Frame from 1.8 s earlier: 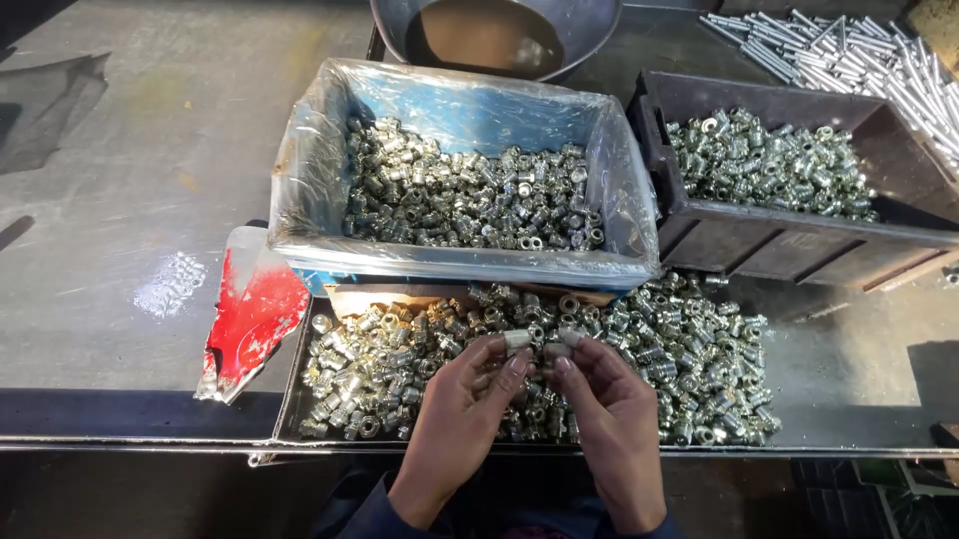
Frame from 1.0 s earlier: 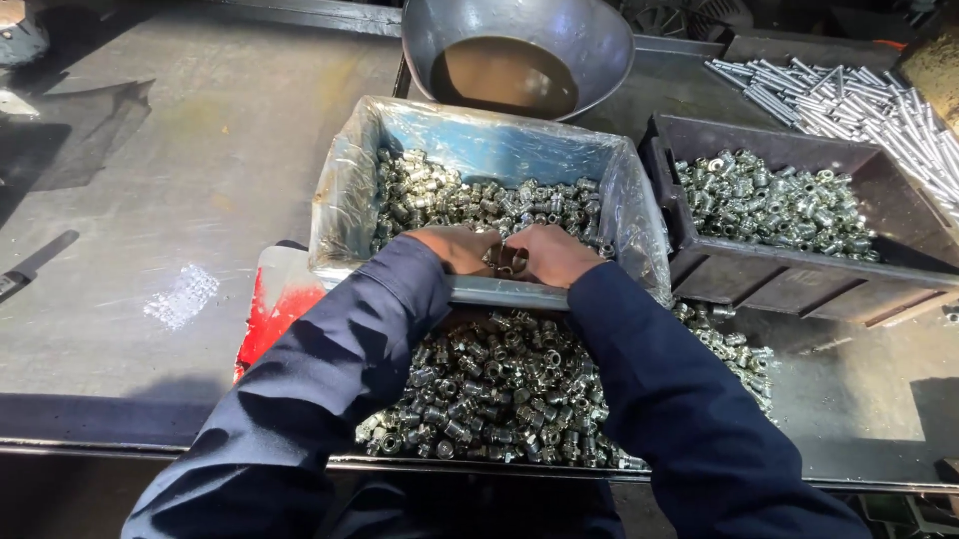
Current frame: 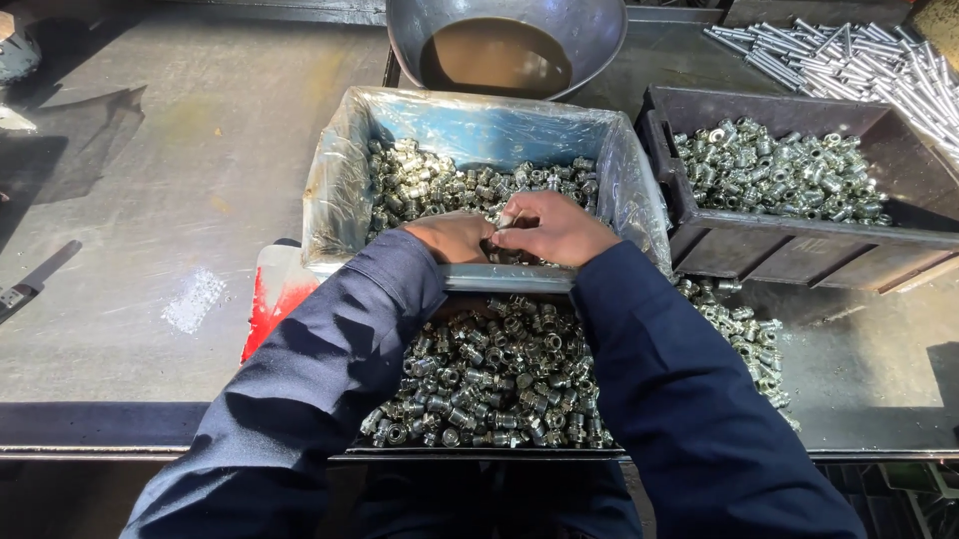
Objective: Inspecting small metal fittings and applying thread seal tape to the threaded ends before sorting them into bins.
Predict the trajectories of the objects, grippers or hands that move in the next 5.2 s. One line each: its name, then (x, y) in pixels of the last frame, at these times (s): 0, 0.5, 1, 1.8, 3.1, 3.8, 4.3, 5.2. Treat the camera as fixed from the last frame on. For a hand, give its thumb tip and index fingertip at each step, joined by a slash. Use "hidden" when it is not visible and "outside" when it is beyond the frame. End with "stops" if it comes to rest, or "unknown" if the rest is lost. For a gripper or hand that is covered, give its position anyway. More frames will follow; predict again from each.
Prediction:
small threaded metal fitting: (502, 222) (661, 314) (506, 392) (525, 376) (571, 404) (570, 344) (547, 380) (535, 377)
small threaded metal fitting: hidden hidden hidden (493, 256) (508, 242) (518, 343) (520, 375) (447, 405)
left hand: (493, 274)/(497, 254) (496, 277)/(502, 267) (490, 278)/(506, 266) (503, 274)/(513, 260) (530, 269)/(533, 255) (562, 335)/(557, 358) (546, 376)/(529, 351) (459, 357)/(457, 353)
right hand: (497, 236)/(501, 229) (673, 328)/(675, 293) (525, 408)/(513, 366) (521, 401)/(521, 361) (593, 424)/(571, 380) (595, 356)/(575, 350) (541, 397)/(549, 362) (498, 423)/(500, 381)

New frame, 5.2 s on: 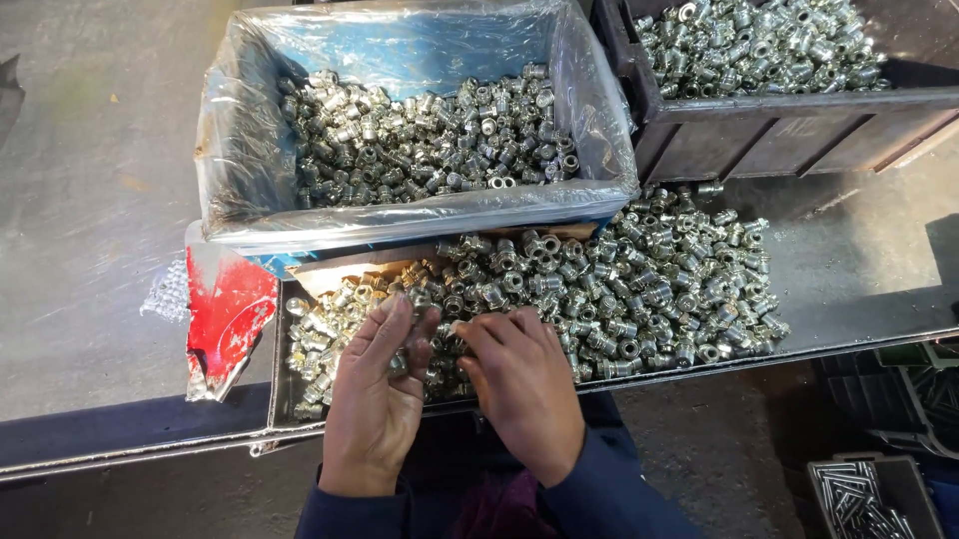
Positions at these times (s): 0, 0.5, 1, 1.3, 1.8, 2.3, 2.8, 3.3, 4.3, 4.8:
small threaded metal fitting: (488, 317) (479, 317) (533, 351) (539, 339) (540, 336) (541, 338) (529, 335) (517, 333) (554, 361) (557, 351)
small threaded metal fitting: (399, 361) (459, 319) (497, 361) (507, 346) (507, 345) (508, 341) (497, 344) (486, 347) (518, 366) (529, 359)
left hand: (403, 307)/(403, 303) (461, 342)/(452, 304) (521, 381)/(492, 324) (517, 374)/(507, 324) (508, 366)/(501, 322) (497, 360)/(496, 311) (401, 290)/(420, 291) (501, 351)/(507, 285) (532, 390)/(524, 339) (519, 376)/(523, 326)
right hand: (465, 369)/(460, 325) (480, 341)/(486, 304) (529, 380)/(540, 332) (540, 371)/(546, 318) (541, 366)/(546, 320) (549, 363)/(546, 317) (494, 286)/(489, 255) (515, 350)/(516, 307) (561, 386)/(571, 353) (560, 377)/(557, 328)

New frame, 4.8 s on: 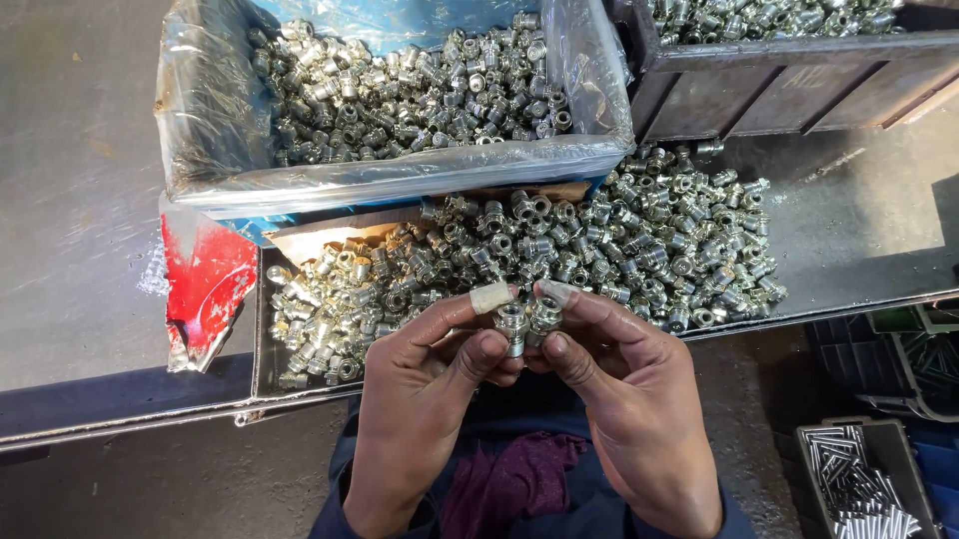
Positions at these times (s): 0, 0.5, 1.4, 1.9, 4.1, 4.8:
small threaded metal fitting: (544, 316) (544, 313) (547, 320) (660, 108) hidden hidden
strip of white tape: hidden hidden hidden hidden (761, 403) (497, 408)
left hand: (501, 341)/(507, 290) (516, 347)/(514, 290) (536, 330)/(523, 287) (505, 307)/(499, 281) (628, 450)/(610, 494) (515, 339)/(467, 400)
right hand: (546, 343)/(545, 292) (540, 348)/(548, 296) (569, 322)/(550, 283) (660, 137)/(652, 113) (817, 344)/(783, 379) (562, 448)/(576, 477)

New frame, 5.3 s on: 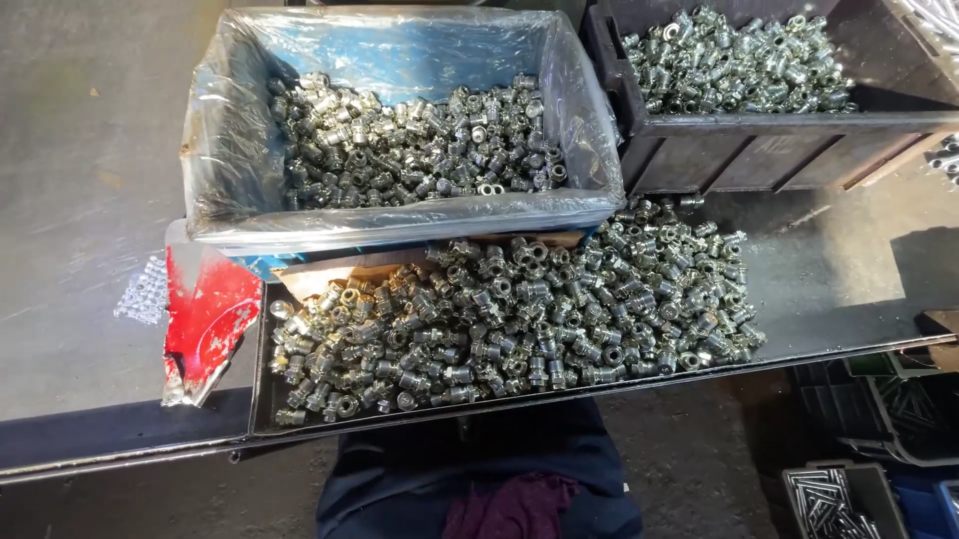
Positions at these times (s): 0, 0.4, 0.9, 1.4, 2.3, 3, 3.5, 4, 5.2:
strip of white tape: (485, 458) (476, 462) (462, 466) (520, 405) (501, 490) (545, 424) (512, 410) (423, 433) (729, 495)
right hand: (861, 522)/(839, 534) (924, 508)/(880, 514) (621, 460)/(616, 450) (586, 496)/(563, 510) (683, 438)/(685, 399) (560, 473)/(540, 455) (556, 517)/(540, 497) (557, 482)/(554, 485) (753, 487)/(757, 465)

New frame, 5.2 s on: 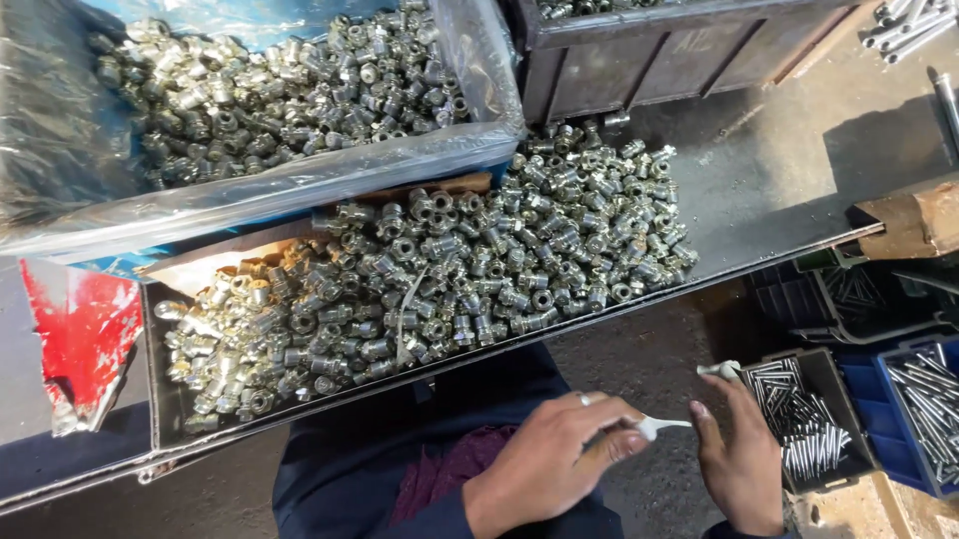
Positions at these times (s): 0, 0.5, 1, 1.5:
strip of white tape: (653, 427) (582, 409) (584, 410) (591, 415)
left hand: (645, 442)/(647, 434) (560, 401)/(571, 434) (566, 399)/(577, 434) (575, 406)/(588, 435)
right hand: (694, 404)/(698, 381) (601, 437)/(593, 418) (600, 427)/(598, 416) (605, 429)/(607, 410)

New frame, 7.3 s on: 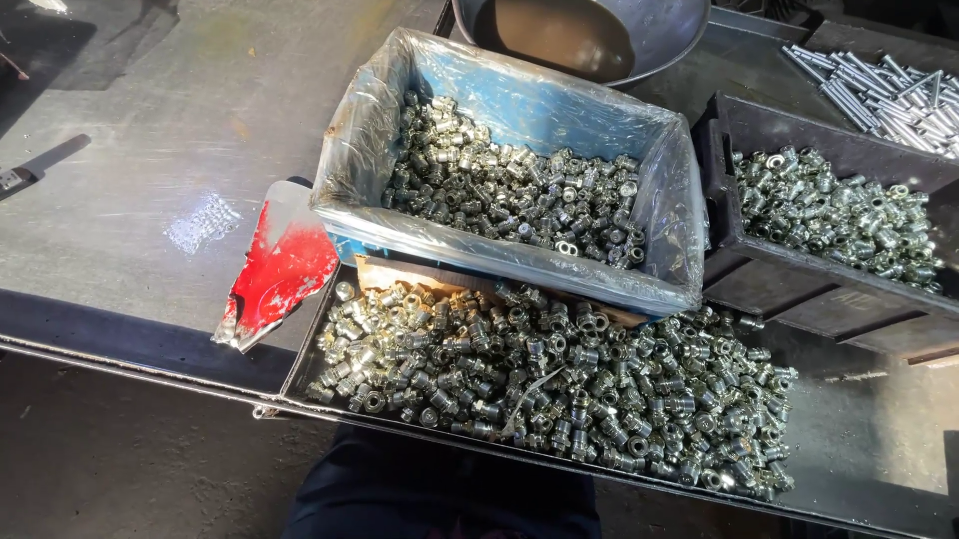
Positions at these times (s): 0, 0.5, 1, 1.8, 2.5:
strip of white tape: hidden hidden (591, 427) (578, 455) (582, 513)

